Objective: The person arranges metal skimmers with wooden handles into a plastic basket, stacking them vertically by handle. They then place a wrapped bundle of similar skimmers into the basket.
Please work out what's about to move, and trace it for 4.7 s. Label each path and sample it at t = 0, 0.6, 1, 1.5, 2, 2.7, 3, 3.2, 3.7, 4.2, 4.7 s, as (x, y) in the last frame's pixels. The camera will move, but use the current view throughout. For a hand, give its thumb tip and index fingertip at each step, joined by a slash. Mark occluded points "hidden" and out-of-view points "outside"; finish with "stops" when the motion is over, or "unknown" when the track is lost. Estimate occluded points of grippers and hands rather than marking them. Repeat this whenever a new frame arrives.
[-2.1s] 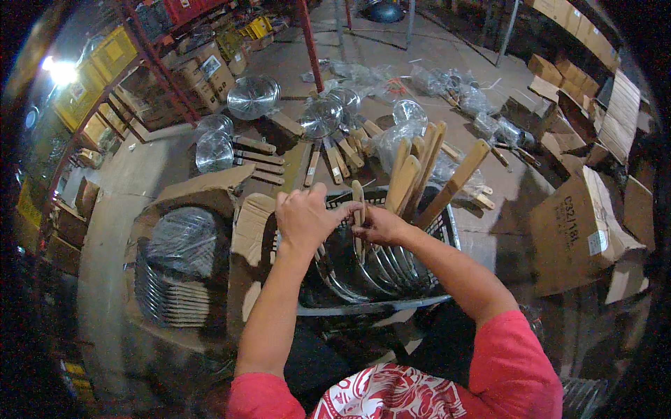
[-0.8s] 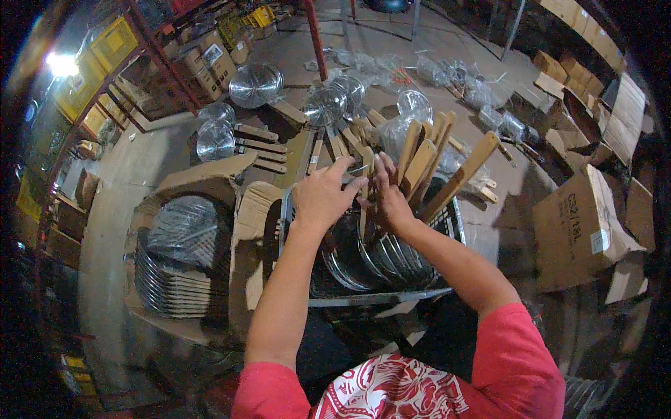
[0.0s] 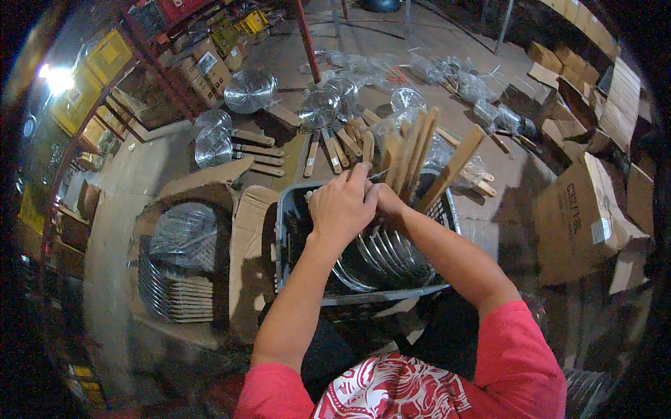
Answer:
stack of wooden-handled metal skimmers: (392, 217) (391, 218) (383, 222) (381, 221) (382, 222) (380, 221) (381, 221) (381, 221) (375, 224) stops
thin rubber band: (379, 174) (382, 166) (388, 175) (369, 166) (362, 162) (362, 159) (362, 162) (366, 168) (353, 178) (342, 184) (347, 179)
left hand: (373, 189)/(364, 166) (382, 188)/(366, 139) (368, 183)/(361, 140) (338, 192)/(327, 172) (349, 187)/(321, 183) (350, 180)/(320, 181) (344, 183)/(314, 179) (340, 195)/(329, 175) (341, 200)/(323, 187) (339, 193)/(301, 192) (341, 194)/(318, 187)
right hand: (354, 185)/(348, 199) (340, 217)/(331, 206) (336, 214)/(328, 192) (333, 216)/(329, 189) (336, 209)/(332, 188) (340, 204)/(340, 185) (340, 207)/(339, 184) (341, 212)/(340, 187) (334, 219)/(328, 199) (336, 218)/(333, 196) (337, 215)/(335, 195)

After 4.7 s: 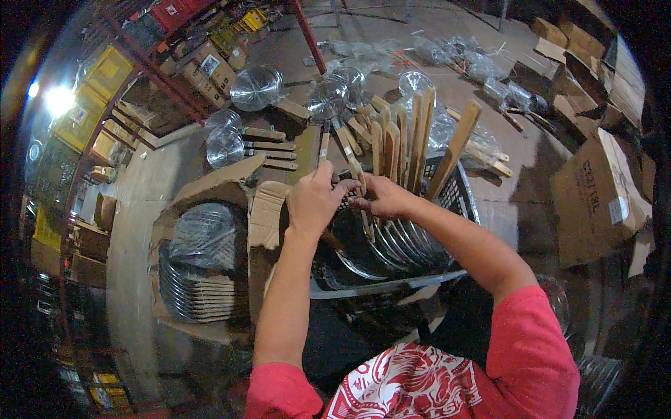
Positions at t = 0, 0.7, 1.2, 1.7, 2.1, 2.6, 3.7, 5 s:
stack of wooden-handled metal skimmers: (390, 209) (390, 206) (395, 208) (397, 206) (393, 211) (396, 210) (382, 214) (386, 189)
thin rubber band: (358, 168) (366, 159) (388, 160) (415, 163) (385, 167) (393, 173) hidden hidden
left hand: (353, 183)/(329, 178) (364, 167)/(350, 165) (379, 165)/(373, 144) (402, 173)/(397, 158) (362, 180)/(346, 147) (368, 176)/(364, 168) (325, 180)/(325, 169) (524, 29)/outside
right hand: (350, 205)/(348, 184) (359, 202)/(354, 196) (343, 199)/(332, 186) (360, 208)/(350, 197) (353, 208)/(346, 199) (348, 209)/(339, 199) (361, 193)/(361, 180) (336, 191)/(333, 171)

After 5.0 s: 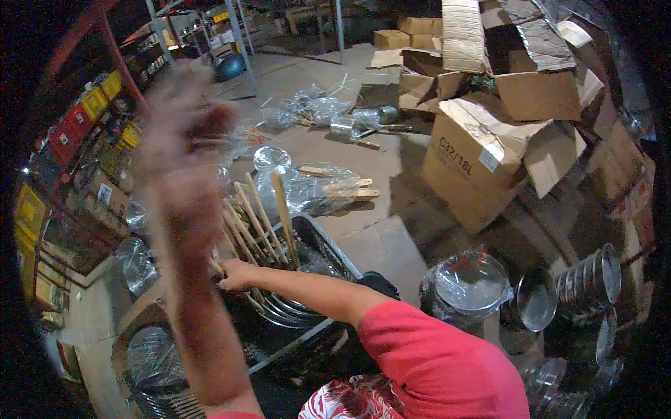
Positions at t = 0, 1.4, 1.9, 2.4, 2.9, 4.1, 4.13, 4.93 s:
stack of wooden-handled metal skimmers: (259, 267) (292, 257) (292, 260) (286, 261) (285, 262) (298, 247) (297, 247) (292, 263)
gray plastic basket: (285, 299) (285, 299) (285, 299) (285, 299) (285, 299) (285, 283) (284, 283) (287, 307)
left hand: (187, 152)/(168, 111) (289, 270)/(266, 271) (287, 278)/(269, 275) (274, 268)/(264, 264) (276, 273)/(265, 266) (292, 259)/(272, 249) (291, 261)/(272, 250) (275, 267)/(263, 256)
right hand: (220, 286)/(213, 270) (316, 203)/(333, 210) (319, 205)/(328, 203) (317, 178)/(324, 183) (287, 204)/(290, 211) (339, 239)/(343, 234) (339, 239)/(341, 234) (339, 258)/(341, 253)

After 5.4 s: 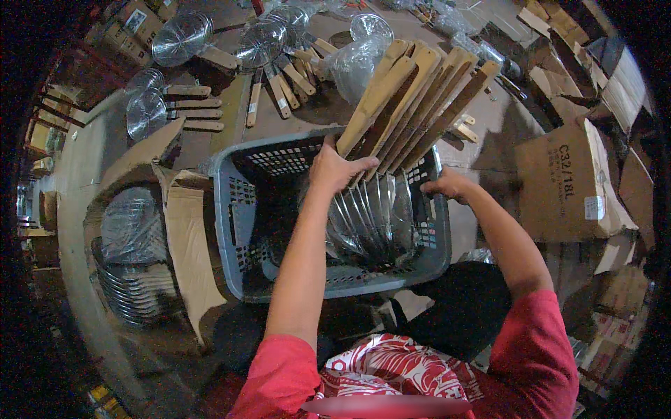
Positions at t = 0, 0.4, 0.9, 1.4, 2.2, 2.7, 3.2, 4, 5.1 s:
left hand: (375, 162)/(337, 137) (374, 164)/(340, 139) (375, 155)/(337, 136) (371, 157)/(334, 135) (371, 157)/(336, 136) (370, 158)/(335, 136) (367, 168)/(348, 137) (369, 161)/(338, 144) (389, 163)/(357, 137)
right hand: (420, 186)/(419, 179) (420, 190)/(421, 181) (423, 188)/(421, 181) (424, 189)/(422, 180) (423, 186)/(422, 176) (423, 186)/(422, 177) (422, 189)/(423, 173) (418, 188)/(418, 175) (371, 254)/(382, 233)

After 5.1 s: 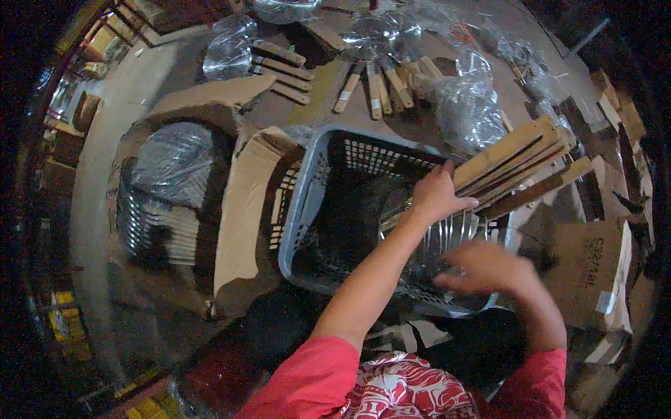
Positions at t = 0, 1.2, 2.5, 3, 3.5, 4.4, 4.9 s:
stack of wooden-handled metal skimmers: (468, 205) (454, 210) (447, 197) (442, 197) (441, 195) (437, 199) (436, 199)
left hand: (472, 204)/(451, 169) (233, 87)/(225, 80) (253, 211)/(244, 201) (260, 212)/(252, 203) (253, 222)/(245, 213) (254, 228)/(245, 221) (251, 227)/(243, 221)
right hand: (438, 282)/(449, 266) (403, 253)/(393, 228) (414, 235)/(411, 206) (413, 231)/(408, 202) stops

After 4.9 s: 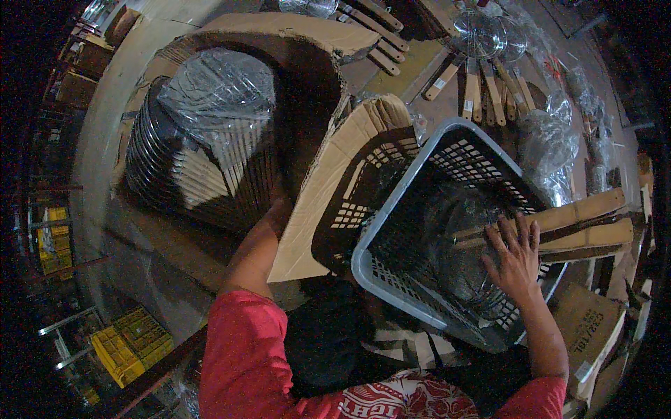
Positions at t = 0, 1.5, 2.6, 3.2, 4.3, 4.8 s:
plastic-wrapped bundle of skimmers: (226, 113) (225, 114) (222, 119) (239, 112) (190, 144) (153, 133)
left hand: (297, 191)/(288, 180) (278, 179)/(271, 172) (274, 189)/(272, 178) (280, 197)/(274, 183) (69, 62)/(86, 46) unknown
right hand: (487, 257)/(493, 226) (488, 256)/(492, 227) (485, 255)/(493, 225) (484, 254)/(494, 223) (474, 243)/(487, 213) (474, 235)/(483, 206)

